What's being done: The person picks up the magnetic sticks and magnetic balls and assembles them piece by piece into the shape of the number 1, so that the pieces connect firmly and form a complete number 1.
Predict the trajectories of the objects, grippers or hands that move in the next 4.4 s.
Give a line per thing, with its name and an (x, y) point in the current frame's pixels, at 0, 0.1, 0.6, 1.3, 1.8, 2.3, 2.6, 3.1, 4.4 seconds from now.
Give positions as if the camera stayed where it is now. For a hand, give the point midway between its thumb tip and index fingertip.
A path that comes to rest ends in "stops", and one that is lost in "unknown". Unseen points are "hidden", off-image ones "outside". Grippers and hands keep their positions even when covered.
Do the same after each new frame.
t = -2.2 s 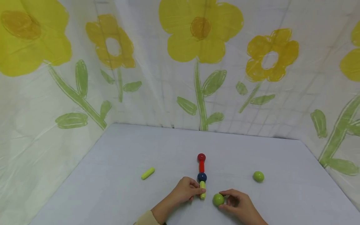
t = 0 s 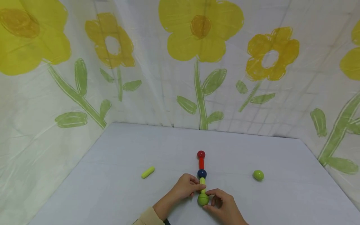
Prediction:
left hand: (201, 188) (202, 188) (201, 187) (179, 170) (159, 168) (145, 170) (145, 171) (145, 173) (152, 174)

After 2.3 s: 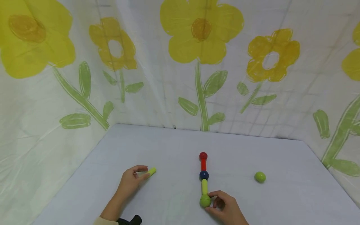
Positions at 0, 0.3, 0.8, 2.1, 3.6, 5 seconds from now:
chain of red, blue and lime magnetic balls and sticks: (204, 175) (204, 175) (204, 175) (204, 173) (203, 166) (202, 163)
green magnetic ball: (205, 201) (205, 201) (205, 201) (206, 199) (204, 188) (202, 185)
lime green magnetic stick: (150, 173) (150, 173) (150, 173) (156, 173) (189, 195) (200, 198)
left hand: (146, 171) (146, 172) (147, 174) (154, 175) (188, 199) (197, 200)
right hand: (204, 201) (204, 201) (204, 201) (204, 198) (202, 188) (201, 186)

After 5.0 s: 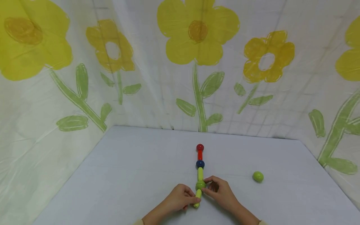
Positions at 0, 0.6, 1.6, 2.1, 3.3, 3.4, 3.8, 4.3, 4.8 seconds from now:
right hand: (200, 186) (200, 187) (200, 186) (202, 182) (255, 161) (258, 162) (258, 168) (256, 173) (256, 175)

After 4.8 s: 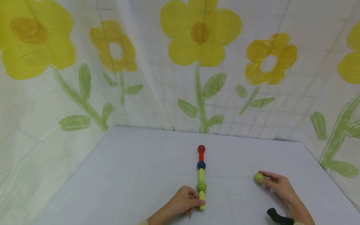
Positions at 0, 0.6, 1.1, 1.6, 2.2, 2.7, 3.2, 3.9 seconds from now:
green magnetic ball: (259, 178) (259, 179) (258, 180) (250, 186) (232, 197) (223, 204) (212, 211) (205, 213)
right hand: (257, 177) (257, 177) (256, 179) (248, 185) (230, 197) (219, 203) (209, 209) (203, 213)

